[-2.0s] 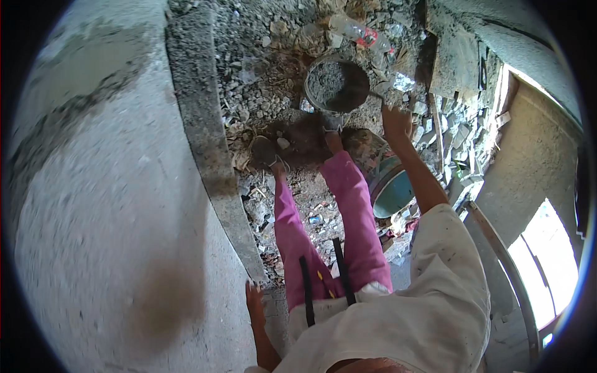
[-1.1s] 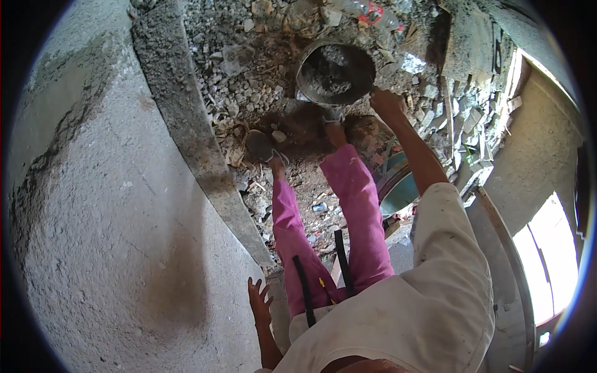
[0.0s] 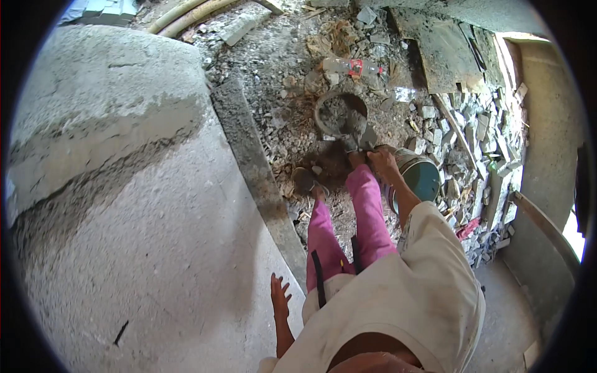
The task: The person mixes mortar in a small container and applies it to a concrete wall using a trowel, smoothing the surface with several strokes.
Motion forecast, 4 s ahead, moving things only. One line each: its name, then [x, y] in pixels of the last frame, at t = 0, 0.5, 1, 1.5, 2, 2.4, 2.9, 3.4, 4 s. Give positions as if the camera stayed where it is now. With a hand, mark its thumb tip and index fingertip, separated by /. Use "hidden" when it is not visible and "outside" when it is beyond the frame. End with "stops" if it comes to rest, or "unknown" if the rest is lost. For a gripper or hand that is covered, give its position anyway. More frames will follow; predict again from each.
wooden-handled metal trowel: [357, 138] [267, 134] hidden hidden hidden hidden hidden hidden hidden
left hand: [276, 282]/[273, 276] [254, 291]/[246, 281] outside unknown
right hand: [370, 157]/[377, 158] [296, 163]/[285, 166] unknown

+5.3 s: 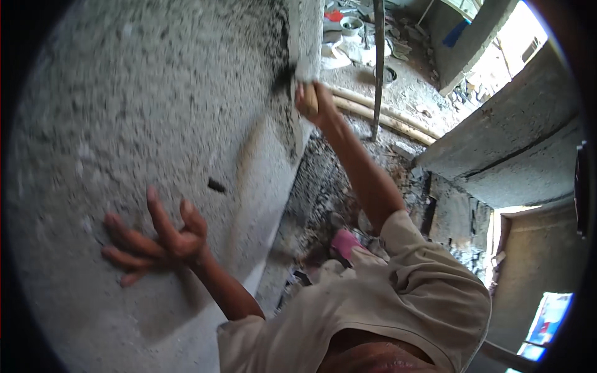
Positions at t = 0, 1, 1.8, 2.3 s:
wooden-handled metal trowel: [304, 82] [301, 133] [279, 91] [297, 157]
left hand: [184, 200]/[149, 186] [178, 212]/[137, 196] [137, 203]/[107, 206] [166, 184]/[136, 174]
right hand: [310, 79]/[300, 82] [306, 126]/[298, 132] [294, 115]/[284, 119] [302, 167]/[297, 170]

